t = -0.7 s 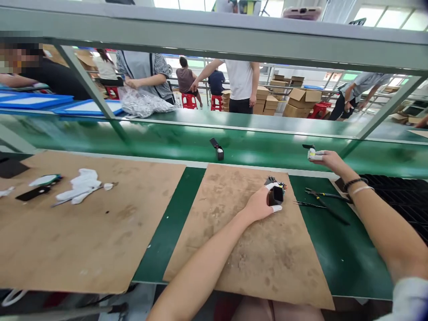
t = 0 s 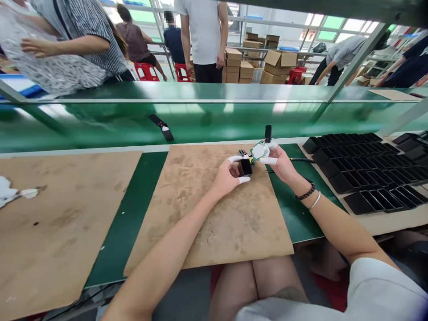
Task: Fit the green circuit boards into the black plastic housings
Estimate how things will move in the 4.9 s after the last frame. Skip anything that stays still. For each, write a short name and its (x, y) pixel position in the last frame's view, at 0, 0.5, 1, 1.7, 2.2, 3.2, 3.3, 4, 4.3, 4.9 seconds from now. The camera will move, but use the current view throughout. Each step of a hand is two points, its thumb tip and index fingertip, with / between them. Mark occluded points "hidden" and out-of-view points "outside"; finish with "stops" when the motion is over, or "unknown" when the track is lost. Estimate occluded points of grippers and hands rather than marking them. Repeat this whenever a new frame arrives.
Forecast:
black plastic housing: (245, 167) (242, 175) (249, 179) (238, 169) (238, 171) (239, 171) (239, 171) (238, 173) stops
green circuit board with black cap: (260, 150) (261, 151) (258, 153) (250, 167) (249, 168) (249, 171) (248, 169) (249, 172) (247, 171) (248, 166)
left hand: (248, 179)/(243, 159) (249, 183)/(238, 177) (254, 193)/(249, 168) (243, 176)/(240, 159) (241, 177)/(242, 159) (243, 178)/(242, 160) (243, 178)/(242, 160) (251, 185)/(245, 164) (250, 186)/(246, 164) (251, 186)/(245, 169)
right hand: (257, 162)/(263, 151) (259, 157)/(265, 152) (254, 163)/(260, 154) (246, 178)/(250, 164) (245, 179)/(249, 166) (243, 182)/(249, 168) (243, 182)/(248, 169) (244, 179)/(244, 170) (245, 180)/(246, 169) (245, 178)/(249, 165)

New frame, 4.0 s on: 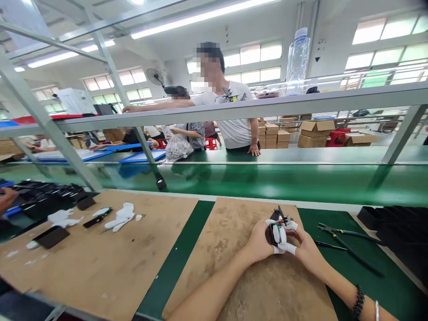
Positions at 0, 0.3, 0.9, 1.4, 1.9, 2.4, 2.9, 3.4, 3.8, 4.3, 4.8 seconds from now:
left hand: (286, 254)/(279, 225) (286, 256)/(280, 226) (286, 254)/(279, 231) (281, 244)/(277, 220) (282, 241)/(277, 218) (280, 240)/(277, 218) (280, 240)/(278, 219) (287, 255)/(278, 229) (286, 258)/(280, 229) (283, 251)/(278, 222) (286, 248)/(280, 221)
right hand: (276, 241)/(276, 231) (277, 244)/(279, 231) (277, 241)/(282, 227) (277, 246)/(281, 228) (280, 249)/(284, 228) (279, 246)/(281, 226) (276, 245)/(280, 224) (280, 245)/(280, 219) (275, 244)/(281, 213) (276, 249)/(282, 210) (279, 253)/(287, 209)

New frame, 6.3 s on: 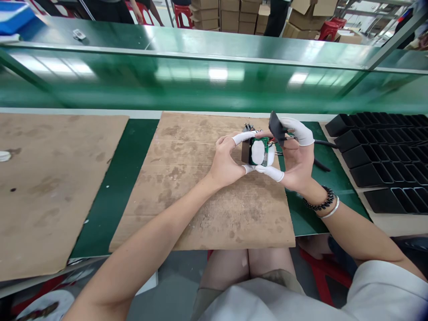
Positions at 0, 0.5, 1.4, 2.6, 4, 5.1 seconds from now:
left hand: (253, 164)/(254, 136) (251, 165)/(255, 136) (252, 165)/(253, 136) (253, 168)/(252, 141) stops
right hand: (257, 181)/(279, 122) (256, 182)/(280, 121) (253, 179)/(273, 124) (251, 171)/(261, 123) (250, 169)/(256, 118) (257, 151)/(267, 140)

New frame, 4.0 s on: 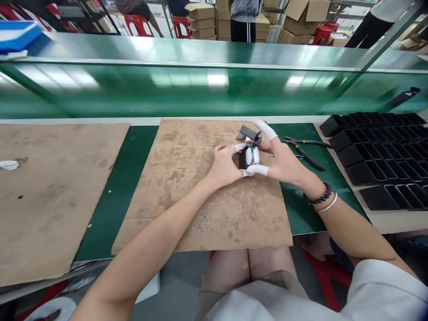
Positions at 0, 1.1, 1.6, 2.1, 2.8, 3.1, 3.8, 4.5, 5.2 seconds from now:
black plastic housing: (243, 159) (249, 158) (242, 155) (231, 169) (235, 166) (236, 166) (235, 169) stops
left hand: (253, 172)/(249, 148) (253, 167)/(249, 146) (248, 162)/(241, 149) (204, 132)/(201, 122) (239, 174)/(239, 160) (240, 168)/(237, 162) (242, 177)/(245, 157) (239, 172)/(240, 161) (193, 117)/(204, 121)
right hand: (245, 170)/(250, 121) (252, 153)/(262, 143) (245, 159)/(248, 146) (237, 178)/(231, 172) (237, 175)/(232, 159) (237, 175)/(233, 155) (236, 176)/(228, 165) (236, 176)/(228, 164) (237, 176)/(230, 168)

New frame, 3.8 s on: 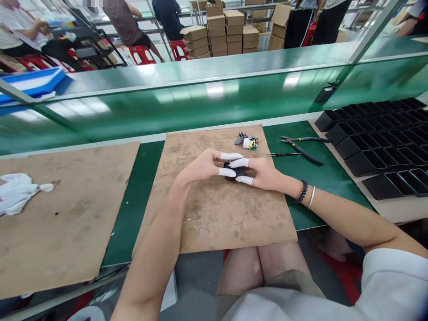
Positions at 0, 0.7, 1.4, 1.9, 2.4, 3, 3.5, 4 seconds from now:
black plastic housing: (234, 171) (233, 170) (232, 173) (233, 170) (245, 147) (236, 141) (232, 143) (250, 133)
left hand: (241, 178)/(243, 160) (238, 174)/(238, 164) (193, 129)/(203, 132) (208, 137)/(213, 133) (251, 159)/(235, 138) (225, 140)/(231, 145) (220, 140)/(230, 146) (252, 160)/(242, 136)
right hand: (237, 179)/(228, 169) (236, 178)/(228, 168) (237, 178)/(230, 171) (236, 176)/(233, 169) (249, 142)/(241, 149) (256, 140)/(253, 143) (249, 141)/(251, 145) (253, 118)/(253, 120)

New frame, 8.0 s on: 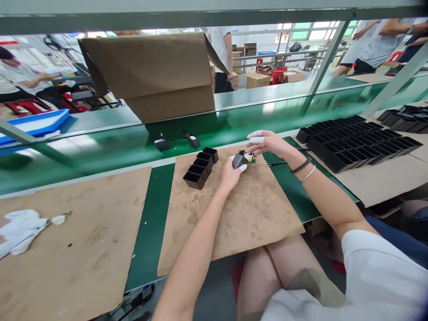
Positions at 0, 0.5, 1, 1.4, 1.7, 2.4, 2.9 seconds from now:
green circuit board with black cap: (249, 158) (252, 161) (256, 140) (246, 151) (246, 152) stops
left hand: (246, 166)/(241, 157) (238, 158)/(236, 152) (247, 164)/(232, 145) (247, 162)/(234, 142) stops
right hand: (248, 144)/(246, 143) (256, 165)/(252, 161) (256, 145)/(254, 139) (245, 161)/(245, 144) (244, 162)/(244, 143) (244, 166)/(244, 146) (247, 164)/(245, 145)

